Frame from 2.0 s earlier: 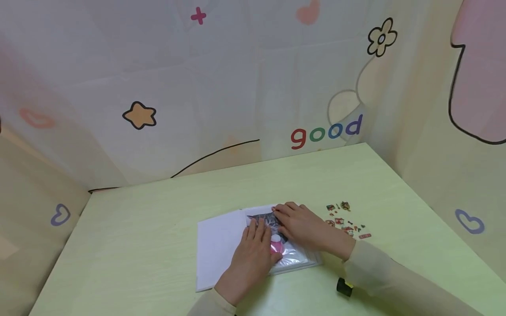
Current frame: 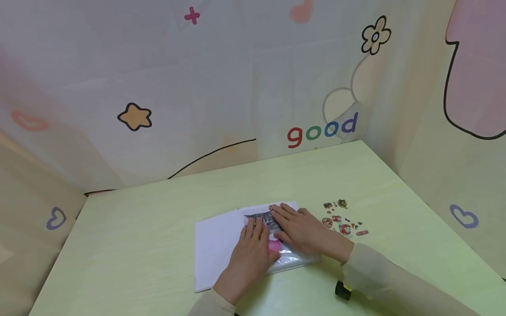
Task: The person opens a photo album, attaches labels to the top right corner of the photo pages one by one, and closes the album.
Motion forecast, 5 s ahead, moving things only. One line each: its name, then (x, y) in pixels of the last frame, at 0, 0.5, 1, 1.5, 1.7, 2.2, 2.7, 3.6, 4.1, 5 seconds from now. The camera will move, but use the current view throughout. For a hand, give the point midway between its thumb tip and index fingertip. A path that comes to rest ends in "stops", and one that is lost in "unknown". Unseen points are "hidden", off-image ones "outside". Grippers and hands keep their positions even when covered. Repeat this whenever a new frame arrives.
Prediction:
small red cartoon sticker: (273, 208) (273, 208) (273, 208) (273, 208) (273, 208) (273, 208) (273, 208) (271, 202) (266, 196) hidden
right hand: (274, 218) (275, 213) (276, 207) (280, 202) (283, 201) (284, 202) (285, 202) (285, 202) (283, 205) (282, 207)

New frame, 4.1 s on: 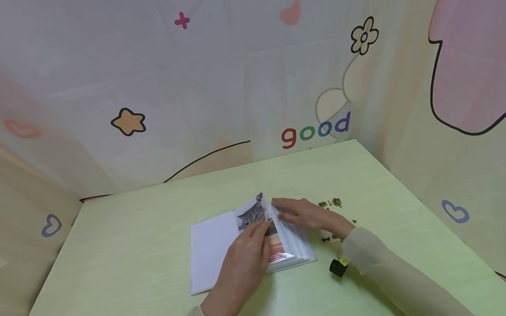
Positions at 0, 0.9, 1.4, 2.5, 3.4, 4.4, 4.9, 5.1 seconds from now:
left hand: (270, 225) (238, 225) (225, 227) (212, 237) (215, 252) (218, 256) (220, 250) (222, 247)

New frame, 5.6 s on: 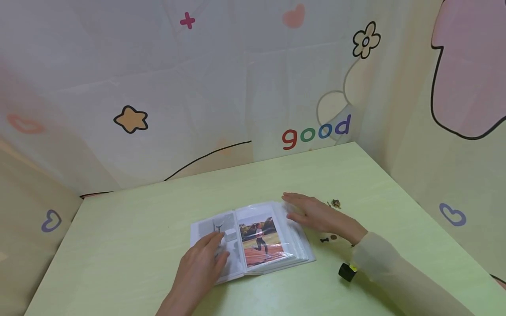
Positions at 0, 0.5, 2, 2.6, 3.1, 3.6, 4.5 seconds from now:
left hand: (230, 237) (243, 228) (311, 218) (315, 219) stops
right hand: (285, 204) (301, 204) (333, 200) stops

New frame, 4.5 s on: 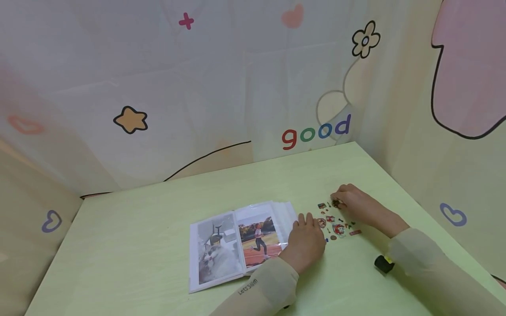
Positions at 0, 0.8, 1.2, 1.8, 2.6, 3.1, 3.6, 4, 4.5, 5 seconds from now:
small yellow-brown cartoon sticker: (336, 204) (336, 204) (336, 203) (338, 204) (339, 202) (338, 209) (339, 210) (337, 206) (327, 200) (312, 198)
left hand: (315, 222) (315, 221) (315, 220) (315, 221) (314, 222) (316, 226) (316, 226) (316, 221) (303, 213) (272, 212)
right hand: (333, 200) (332, 201) (331, 200) (335, 199) (338, 198) (335, 205) (336, 205) (335, 203) (326, 196) (313, 194)

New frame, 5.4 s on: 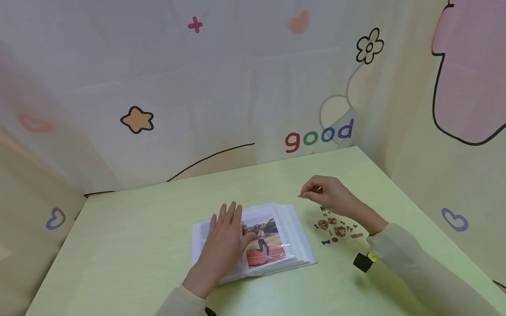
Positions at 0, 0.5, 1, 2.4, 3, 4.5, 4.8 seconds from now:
small yellow-brown cartoon sticker: (301, 196) (284, 203) (265, 207) (230, 217) (229, 220) hidden (228, 223)
left hand: (251, 215) (230, 220) (222, 227) (218, 239) (219, 241) unknown
right hand: (303, 194) (285, 199) (267, 202) (233, 209) (231, 212) (232, 224) (231, 231)

